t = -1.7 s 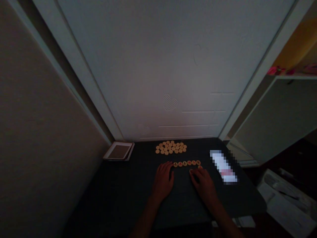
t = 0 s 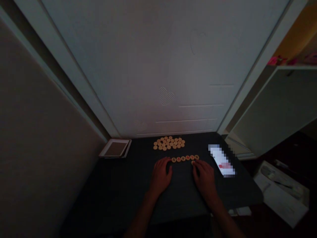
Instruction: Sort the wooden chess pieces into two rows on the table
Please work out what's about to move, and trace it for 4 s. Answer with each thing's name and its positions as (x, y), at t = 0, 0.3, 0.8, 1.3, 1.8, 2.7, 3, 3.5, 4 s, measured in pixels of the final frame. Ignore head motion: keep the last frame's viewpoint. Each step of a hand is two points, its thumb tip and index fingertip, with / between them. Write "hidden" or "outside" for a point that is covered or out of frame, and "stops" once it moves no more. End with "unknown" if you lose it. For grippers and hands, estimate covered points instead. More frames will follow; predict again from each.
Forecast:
round wooden chess piece: (155, 147) (155, 147) (155, 147) (155, 146) (157, 153) (174, 176) stops
left hand: (170, 166)/(172, 160) (160, 154)/(161, 149) (156, 150)/(156, 145) (157, 149)/(156, 146) (157, 155)/(159, 153) (172, 177)/(173, 175) (170, 177)/(171, 174) (171, 180)/(172, 173) (171, 179)/(173, 178)
right hand: (195, 167)/(193, 163) (195, 167)/(193, 163) (193, 170)/(190, 167) (186, 176)/(182, 173) (184, 176)/(180, 174) (176, 180)/(174, 178) (174, 183)/(173, 178) (176, 182)/(172, 175) (175, 182)/(173, 176)

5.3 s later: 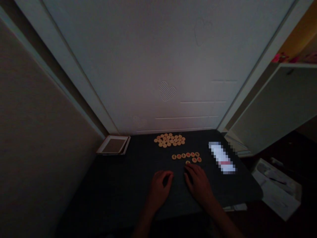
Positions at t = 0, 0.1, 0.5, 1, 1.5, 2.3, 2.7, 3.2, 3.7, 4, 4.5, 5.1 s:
round wooden chess piece: (160, 145) (160, 145) (160, 145) (160, 145) (160, 145) (159, 153) (167, 160) (175, 170) (175, 169) (175, 168) (174, 166) (183, 165)
left hand: (172, 176)/(174, 175) (172, 176)/(174, 175) (171, 176)/(174, 175) (171, 176)/(174, 175) (170, 166)/(173, 165) (160, 156)/(161, 152) (168, 162)/(168, 157) (176, 170)/(175, 168) (174, 166)/(176, 168) (174, 166)/(175, 166) (175, 168)/(175, 165) (172, 164)/(174, 164)
right hand: (187, 175)/(184, 167) (187, 175)/(185, 167) (187, 175)/(185, 167) (187, 175)/(186, 167) (187, 174)/(186, 167) (187, 176)/(184, 171) (176, 172)/(174, 166) (176, 174)/(176, 172) (175, 173)/(173, 167) (176, 172)/(175, 166) (178, 172)/(175, 166) (183, 170)/(181, 166)

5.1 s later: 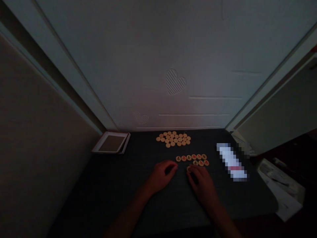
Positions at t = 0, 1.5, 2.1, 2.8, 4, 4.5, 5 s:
left hand: (177, 168)/(179, 168) (169, 160)/(171, 152) (168, 150)/(170, 145) (167, 151)/(169, 147) (171, 168)/(172, 167) (176, 176)/(177, 175) (176, 177)/(177, 175)
right hand: (190, 174)/(187, 170) (192, 173)/(189, 166) (192, 173)/(188, 170) (199, 143)/(189, 138) (182, 176)/(177, 174) (182, 178)/(177, 175) (182, 179)/(176, 175)

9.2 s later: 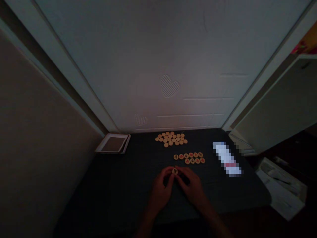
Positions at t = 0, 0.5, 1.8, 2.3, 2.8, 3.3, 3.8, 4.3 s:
round wooden chess piece: (175, 171) (174, 173) (177, 174) (177, 175) (177, 175) (180, 177) (182, 178) (182, 165)
left hand: (174, 175)/(175, 169) (175, 174)/(175, 171) (173, 174)/(176, 172) (177, 180)/(177, 172) (178, 179)/(178, 172) (180, 182)/(181, 177) (181, 183)/(184, 178) (180, 170)/(184, 168)
right hand: (177, 177)/(174, 168) (177, 179)/(174, 171) (176, 178)/(176, 172) (180, 174)/(177, 172) (181, 172)/(178, 172) (194, 178)/(191, 174) (198, 176)/(194, 172) (188, 180)/(186, 165)

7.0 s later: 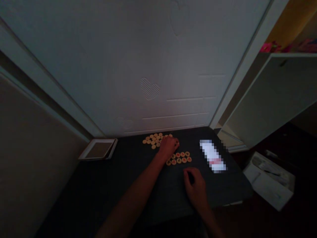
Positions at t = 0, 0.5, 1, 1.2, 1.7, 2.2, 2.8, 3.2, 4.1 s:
round wooden chess piece: (177, 143) (177, 150) (162, 177) (162, 181) stops
left hand: (178, 145)/(178, 145) (178, 154)/(179, 149) (164, 180)/(165, 174) (163, 183)/(162, 177) (162, 181)/(162, 179) (159, 177)/(162, 177) (163, 179)/(162, 178) stops
right hand: (186, 172)/(184, 171) (186, 172)/(184, 171) (168, 184)/(162, 179) (165, 185)/(159, 180) (164, 185)/(161, 180) (163, 186)/(161, 181) (164, 186)/(166, 189) stops

